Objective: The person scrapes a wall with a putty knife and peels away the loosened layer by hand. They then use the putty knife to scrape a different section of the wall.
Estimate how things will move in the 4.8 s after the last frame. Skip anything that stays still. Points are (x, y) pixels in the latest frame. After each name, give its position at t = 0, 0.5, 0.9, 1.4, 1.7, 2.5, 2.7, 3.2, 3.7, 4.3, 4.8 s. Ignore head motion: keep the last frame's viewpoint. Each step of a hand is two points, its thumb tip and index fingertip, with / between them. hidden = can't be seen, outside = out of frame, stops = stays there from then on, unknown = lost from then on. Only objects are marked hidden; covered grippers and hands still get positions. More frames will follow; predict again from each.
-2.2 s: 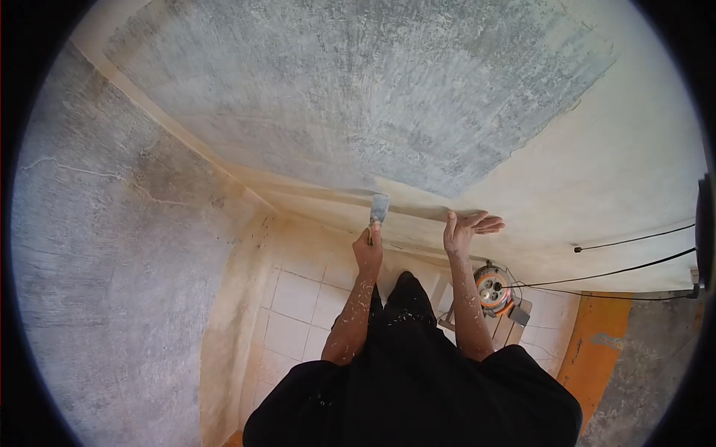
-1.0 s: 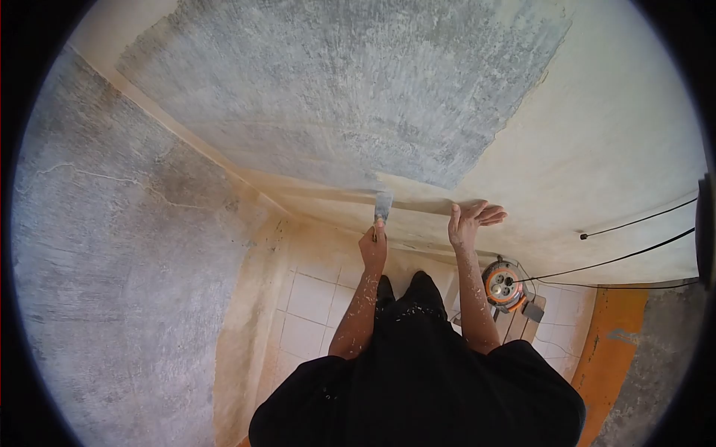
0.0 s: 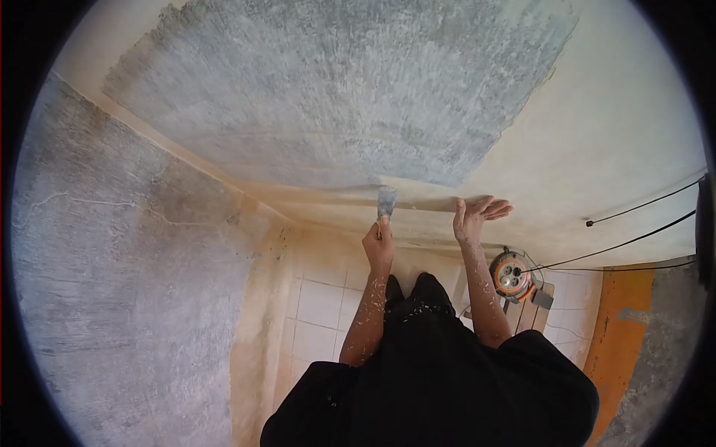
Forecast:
metal putty knife: (385, 212) (381, 211) (390, 197) (385, 218) (386, 215) (379, 214) (383, 209) (381, 215) (375, 187) (379, 209) (377, 212)
left hand: (385, 220)/(389, 238) (381, 218)/(385, 236) (387, 209)/(392, 228) (384, 220)/(389, 240) (385, 221)/(390, 242) (381, 223)/(386, 244) (386, 218)/(391, 240) (379, 219)/(386, 243) (371, 197)/(380, 224) (380, 215)/(384, 238) (375, 216)/(381, 241)

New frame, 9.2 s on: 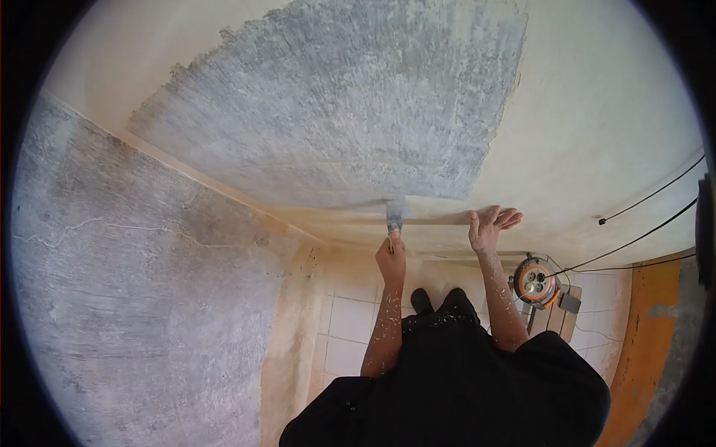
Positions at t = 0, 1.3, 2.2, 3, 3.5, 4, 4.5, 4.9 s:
metal putty knife: (394, 226) (402, 240) (401, 233) (405, 233) (407, 222) (403, 230) stops
left hand: (396, 232)/(402, 248) (402, 245)/(407, 263) (402, 240)/(403, 249) (407, 238)/(408, 248) (409, 227)/(410, 233) (405, 235)/(407, 245) stops
right hand: (471, 213)/(499, 206) (477, 213)/(501, 205) (499, 198)/(478, 215) stops

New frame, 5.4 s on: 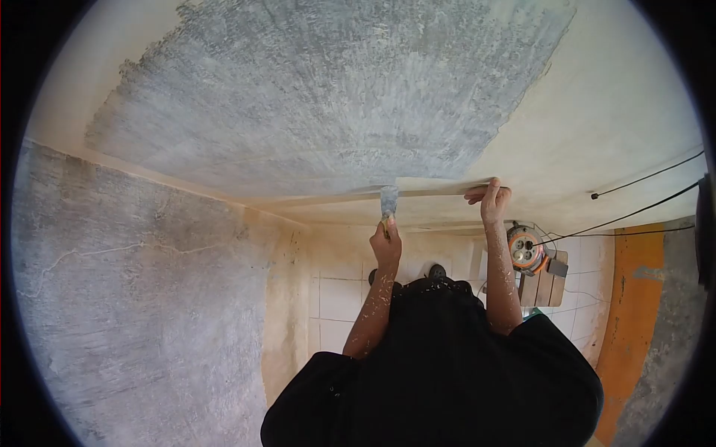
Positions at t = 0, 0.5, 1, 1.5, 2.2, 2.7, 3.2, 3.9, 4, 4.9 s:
right hand: (497, 176)/(471, 193) (494, 177)/(470, 194) (492, 178)/(471, 195) (473, 180)/(457, 198) stops

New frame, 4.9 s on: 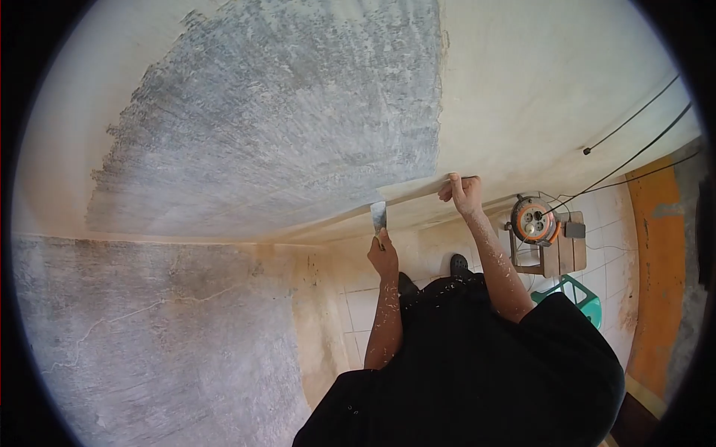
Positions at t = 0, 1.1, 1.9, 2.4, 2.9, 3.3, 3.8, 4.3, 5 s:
metal putty knife: (379, 225) (386, 222) (374, 223) (368, 231) (364, 229) (374, 226) (374, 224) (389, 222) (380, 220)
left hand: (385, 228)/(388, 241) (390, 226)/(400, 236) (372, 238)/(380, 242) (362, 235)/(373, 245) (356, 230)/(368, 246) (372, 230)/(375, 249) (370, 226)/(373, 245) (386, 222)/(389, 242) (376, 221)/(378, 241)
right hand: (449, 170)/(444, 193) (452, 170)/(444, 193) (452, 170)/(444, 194) (453, 170)/(437, 189) (451, 185)/(442, 184) (451, 183)/(441, 183) (459, 190)/(447, 185) (461, 196)/(458, 182) (466, 193)/(474, 178)

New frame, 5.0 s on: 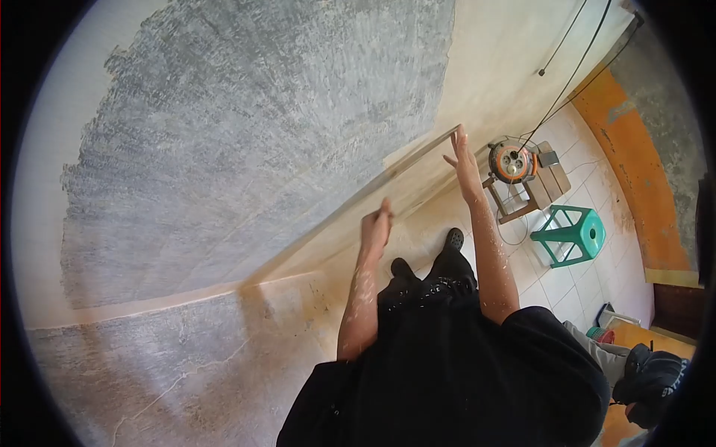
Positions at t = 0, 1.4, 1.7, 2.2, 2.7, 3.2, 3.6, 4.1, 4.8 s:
metal putty knife: (388, 198) (384, 197) (377, 201) (394, 198) (397, 202) (401, 195) (403, 188) (381, 211) (389, 198)
left hand: (386, 200)/(393, 220) (380, 202)/(389, 222) (373, 208)/(386, 224) (395, 206)/(408, 214) (400, 205)/(414, 211) (401, 197)/(414, 203) (401, 195)/(421, 202) (389, 219)/(394, 228) (397, 204)/(398, 212)
right hand: (464, 137)/(460, 126) (470, 126)/(447, 134) (472, 116)/(448, 130) (469, 116)/(452, 136) (473, 102)/(457, 137) (473, 102)/(458, 138) (473, 104)/(456, 138) (471, 104)/(457, 139) (467, 111)/(453, 137)

